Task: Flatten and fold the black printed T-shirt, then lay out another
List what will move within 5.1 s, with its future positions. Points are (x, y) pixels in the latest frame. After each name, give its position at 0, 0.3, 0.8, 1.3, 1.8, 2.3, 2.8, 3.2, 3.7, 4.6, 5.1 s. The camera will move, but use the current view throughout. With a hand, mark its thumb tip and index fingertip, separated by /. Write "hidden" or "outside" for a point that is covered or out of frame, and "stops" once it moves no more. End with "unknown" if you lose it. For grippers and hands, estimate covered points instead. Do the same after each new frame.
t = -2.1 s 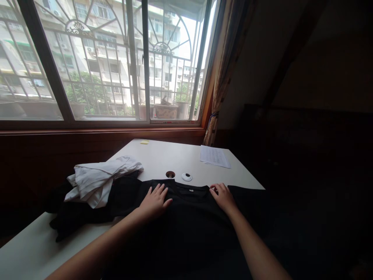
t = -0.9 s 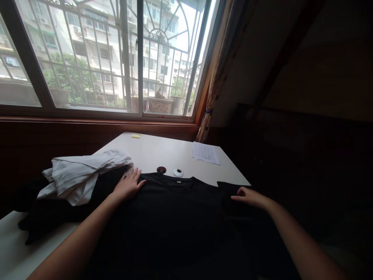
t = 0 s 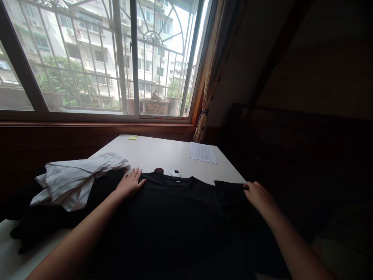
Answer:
left hand: (146, 180)/(141, 170) (144, 180)/(141, 170) (144, 179)/(150, 171) (164, 189)/(165, 179) (159, 184)/(160, 175) unknown
right hand: (245, 190)/(242, 189) (199, 195)/(200, 185) (190, 196)/(194, 186) (216, 192)/(214, 186) (232, 195)/(237, 195) (236, 185)/(239, 181) (239, 204)/(244, 197) (236, 208)/(238, 197) (241, 213)/(240, 202) (193, 195)/(198, 186) (193, 196)/(198, 186)

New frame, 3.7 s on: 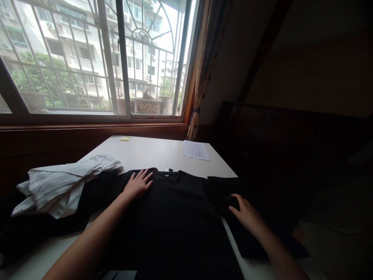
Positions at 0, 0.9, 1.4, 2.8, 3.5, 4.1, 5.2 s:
right hand: (232, 205)/(231, 195) (187, 192)/(192, 182) (187, 192)/(191, 182) (192, 194)/(195, 183) unknown

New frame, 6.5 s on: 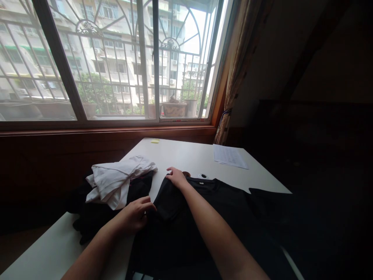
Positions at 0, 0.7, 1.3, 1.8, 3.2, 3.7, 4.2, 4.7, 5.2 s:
black printed T-shirt: (195, 236) (195, 236) (196, 238) (196, 237) (199, 239) (200, 238) (200, 239) (207, 241) (208, 242)
left hand: (143, 218)/(157, 215) (162, 225)/(169, 206) (165, 236)/(174, 227) (162, 224)/(168, 204) (161, 229)/(172, 224) (162, 228)/(172, 225) (162, 224)/(172, 223) stops
right hand: (167, 177)/(167, 171) (162, 190)/(162, 182) (161, 194)/(162, 181) (163, 192)/(164, 180) (172, 191)/(170, 182) (259, 193)/(254, 188) (285, 216)/(289, 212) (284, 208)/(279, 194) (265, 208)/(256, 201)

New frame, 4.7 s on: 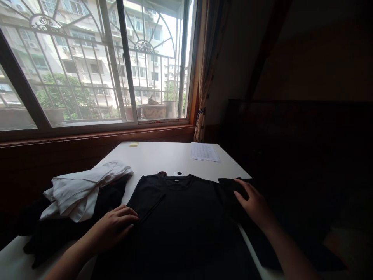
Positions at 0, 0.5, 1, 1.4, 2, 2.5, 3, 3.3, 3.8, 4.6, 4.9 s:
right hand: (236, 191)/(234, 180) (221, 193)/(216, 189) (226, 228)/(227, 226) (218, 201)/(216, 200) (204, 212)/(202, 196) unknown

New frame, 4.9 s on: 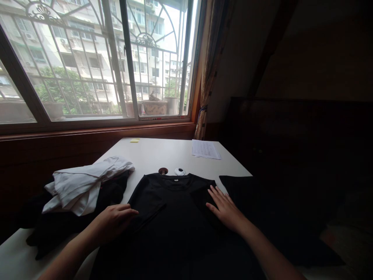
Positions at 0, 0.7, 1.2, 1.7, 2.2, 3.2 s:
black printed T-shirt: (176, 233) (175, 233) (176, 234) (175, 233) (175, 231) (180, 220)
left hand: (131, 216)/(139, 216) (139, 220)/(146, 201) (143, 206)/(147, 190) (144, 180)/(147, 174) (142, 180)/(143, 170) (133, 176)/(132, 170)

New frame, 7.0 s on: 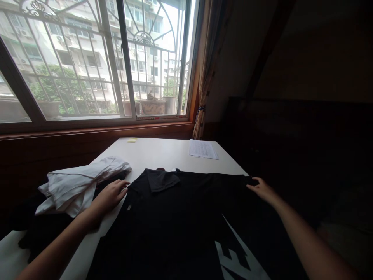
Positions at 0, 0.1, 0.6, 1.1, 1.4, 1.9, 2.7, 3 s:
left hand: (128, 189)/(130, 185) (134, 183)/(135, 178) (134, 180)/(135, 172) (142, 177)/(145, 175) (146, 176)/(148, 173) (141, 177)/(141, 173) (148, 182)/(153, 177) (149, 180)/(152, 177)

